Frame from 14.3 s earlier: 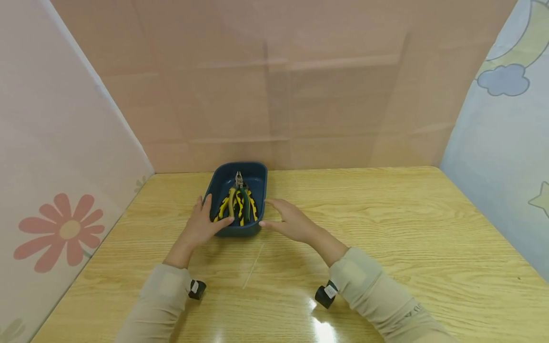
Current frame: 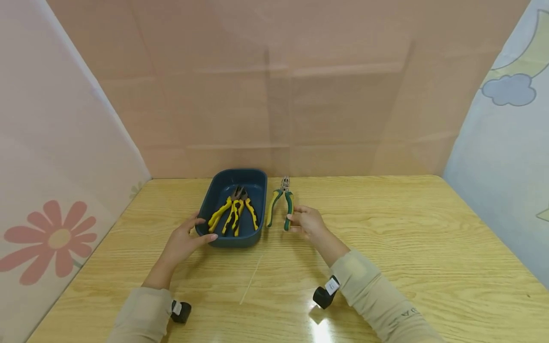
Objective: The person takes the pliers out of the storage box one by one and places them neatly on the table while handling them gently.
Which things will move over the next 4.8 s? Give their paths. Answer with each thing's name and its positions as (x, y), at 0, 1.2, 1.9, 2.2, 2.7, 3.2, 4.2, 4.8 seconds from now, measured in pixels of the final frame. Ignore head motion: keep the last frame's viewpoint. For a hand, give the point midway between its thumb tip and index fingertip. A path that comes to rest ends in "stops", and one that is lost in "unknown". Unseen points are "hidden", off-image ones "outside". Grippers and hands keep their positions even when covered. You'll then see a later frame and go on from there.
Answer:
right hand: (294, 213) (295, 221) (295, 224) (294, 223) (295, 222) (295, 226) (296, 227) (292, 217)

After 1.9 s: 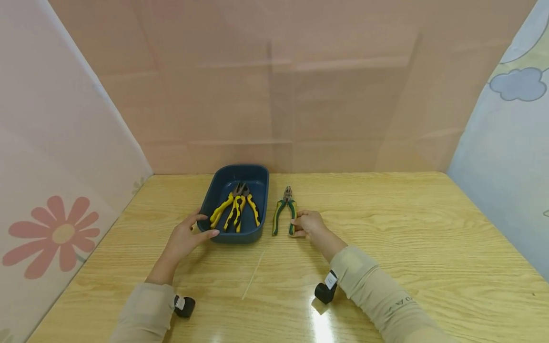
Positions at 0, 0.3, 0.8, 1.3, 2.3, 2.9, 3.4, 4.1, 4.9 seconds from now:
right hand: (297, 220) (296, 220) (297, 218) (297, 223) (298, 224) (294, 213) (291, 211) (280, 208) (269, 206)

